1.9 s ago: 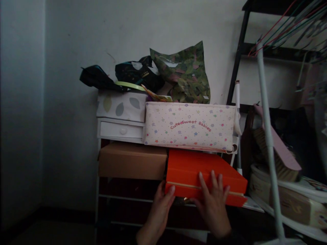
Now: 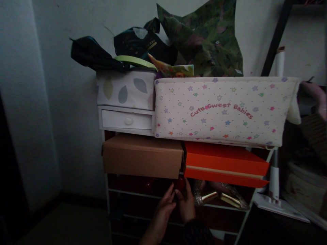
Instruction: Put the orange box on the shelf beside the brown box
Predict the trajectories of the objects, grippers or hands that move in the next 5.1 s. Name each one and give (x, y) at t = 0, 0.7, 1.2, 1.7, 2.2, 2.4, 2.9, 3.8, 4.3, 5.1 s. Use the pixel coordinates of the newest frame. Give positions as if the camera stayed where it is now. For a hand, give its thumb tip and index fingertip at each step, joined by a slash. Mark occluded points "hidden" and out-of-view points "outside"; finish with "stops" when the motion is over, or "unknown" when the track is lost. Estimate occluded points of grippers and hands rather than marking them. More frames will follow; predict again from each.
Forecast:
red shoe: (149, 184) (149, 184) (150, 187) (155, 184) (160, 184) (161, 185) stops
glittery gold-heeled shoe: (203, 194) (203, 194) (203, 194) (203, 194) (203, 194) (203, 194) (203, 194) (203, 189) (197, 187) (194, 186)
left hand: (174, 205)/(173, 185) (146, 194)/(144, 189) (146, 187)/(143, 182) (155, 191)/(149, 179) (160, 193)/(155, 178) (161, 193)/(156, 178) (162, 194)/(155, 180) (205, 217)/(199, 193) (197, 209)/(188, 189) (197, 208)/(189, 188)
right hand: (177, 189)/(184, 177) (176, 195)/(184, 179) (152, 217)/(158, 185) (155, 203)/(162, 179) (157, 198)/(165, 179) (158, 198)/(166, 179) (191, 195)/(186, 191) (204, 194)/(205, 186) (194, 190)/(195, 188) (192, 189)/(192, 187)

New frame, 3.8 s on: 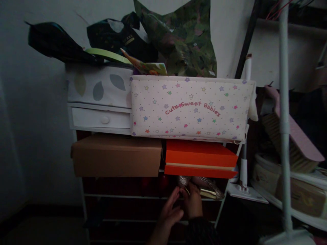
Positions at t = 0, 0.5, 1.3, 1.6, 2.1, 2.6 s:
glittery gold-heeled shoe: (184, 184) (177, 182) stops
glittery gold-heeled shoe: (208, 189) (208, 189) (208, 189) (208, 189) (209, 187) (197, 184)
left hand: (181, 210)/(178, 188) (175, 204)/(169, 185) (176, 203)/(170, 185) (174, 201)/(170, 185) (181, 208)/(182, 198) (192, 212)/(190, 192)
right hand: (184, 189)/(186, 181) (174, 186)/(176, 183) (172, 185)/(173, 183) (181, 187)/(183, 187) (213, 187)/(207, 191) (189, 186)/(196, 189)

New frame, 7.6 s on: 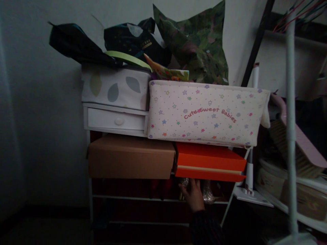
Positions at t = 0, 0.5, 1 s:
glittery gold-heeled shoe: (185, 186) (192, 189) (187, 188)
right hand: (183, 184)/(188, 175) (194, 187)/(200, 183) (193, 193)/(192, 185)

